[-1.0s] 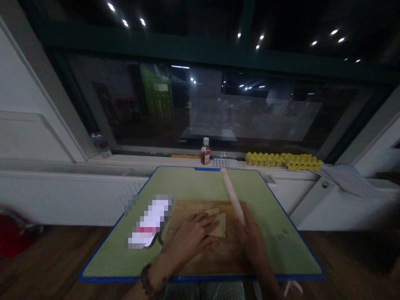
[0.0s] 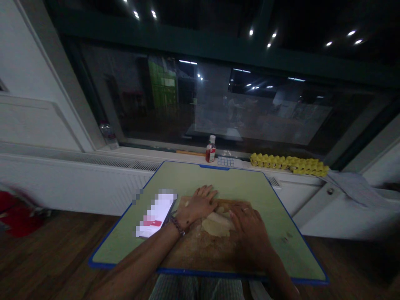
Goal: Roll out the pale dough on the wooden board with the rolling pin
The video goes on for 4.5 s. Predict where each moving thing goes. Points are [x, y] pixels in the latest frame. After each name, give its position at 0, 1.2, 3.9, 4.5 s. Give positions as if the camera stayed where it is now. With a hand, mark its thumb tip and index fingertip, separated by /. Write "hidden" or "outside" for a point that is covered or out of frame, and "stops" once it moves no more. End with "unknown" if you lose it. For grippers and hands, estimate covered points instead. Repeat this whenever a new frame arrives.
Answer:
wooden rolling pin: [216, 217] [215, 214] [216, 206] [216, 207]
left hand: [216, 202]/[216, 192] [211, 198]/[209, 186] [206, 190]/[205, 192] [207, 190]/[206, 193]

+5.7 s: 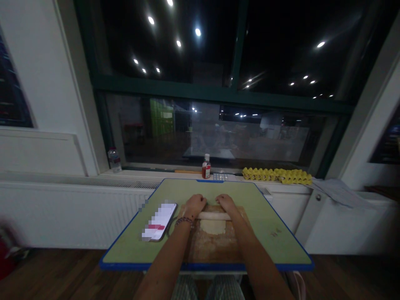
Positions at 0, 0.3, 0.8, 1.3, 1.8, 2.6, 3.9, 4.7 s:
left hand: [204, 199]/[203, 203] [204, 199]/[203, 203] [203, 201]/[201, 204] [203, 201]/[201, 203] [209, 207]/[206, 207] [205, 200]/[203, 200] [205, 202]/[204, 204] [204, 198]/[206, 204]

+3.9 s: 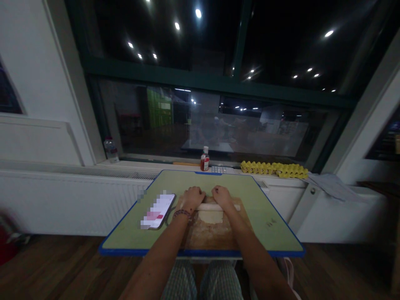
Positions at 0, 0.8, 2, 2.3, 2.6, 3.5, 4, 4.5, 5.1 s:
left hand: [203, 193]/[201, 195] [202, 189]/[204, 195] [204, 181]/[206, 196] [203, 182]/[205, 196] [206, 187]/[204, 196] [208, 199]/[207, 196] unknown

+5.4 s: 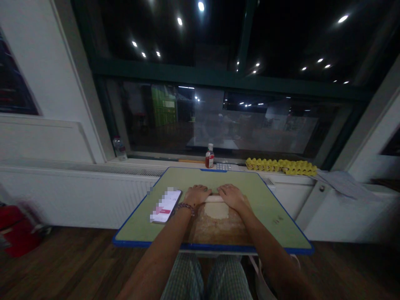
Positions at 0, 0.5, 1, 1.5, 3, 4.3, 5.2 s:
wooden rolling pin: [217, 199] [216, 200] [217, 198] [217, 198] [219, 212] [217, 214] [218, 215]
left hand: [208, 195]/[210, 195] [207, 193]/[207, 192] [210, 191]/[206, 194] [208, 194]/[207, 194] [219, 234]/[215, 208] [208, 205]/[211, 196] [209, 209]/[211, 202]
right hand: [221, 190]/[220, 191] [224, 193]/[224, 195] [227, 195]/[226, 194] [230, 194]/[229, 194] [227, 219]/[232, 205] [221, 207]/[219, 200] [221, 211]/[216, 203]

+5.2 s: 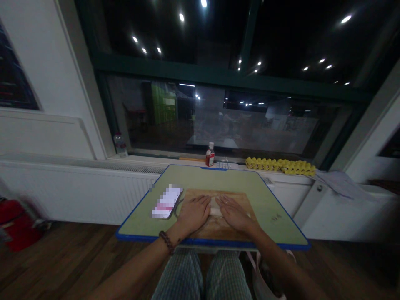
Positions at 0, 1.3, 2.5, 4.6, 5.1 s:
wooden rolling pin: [218, 212] [218, 205] [217, 200] [217, 199] [217, 196]
left hand: [209, 205]/[211, 199] [210, 195]/[211, 195] [208, 188]/[200, 182] [208, 185]/[205, 186] unknown
right hand: [221, 207]/[216, 200] [218, 196]/[215, 191] [230, 182]/[230, 184] [220, 191]/[218, 191] [217, 191]/[219, 188]

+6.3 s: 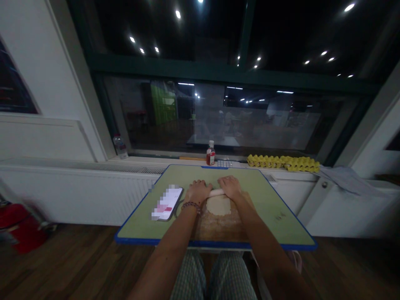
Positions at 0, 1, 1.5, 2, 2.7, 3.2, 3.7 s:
wooden rolling pin: [216, 193] [217, 194] [219, 195] [218, 196] [219, 199] stops
left hand: [211, 189]/[207, 187] [210, 192]/[211, 191] [210, 195]/[212, 194] [213, 194]/[214, 194] [216, 193]/[216, 188] [216, 195]/[215, 190] [215, 192]/[212, 186]
right hand: [220, 180]/[221, 183] [221, 184]/[222, 186] [222, 186]/[225, 190] [228, 194]/[227, 189] [224, 198]/[228, 193] [220, 196]/[218, 194] [216, 195]/[217, 194]

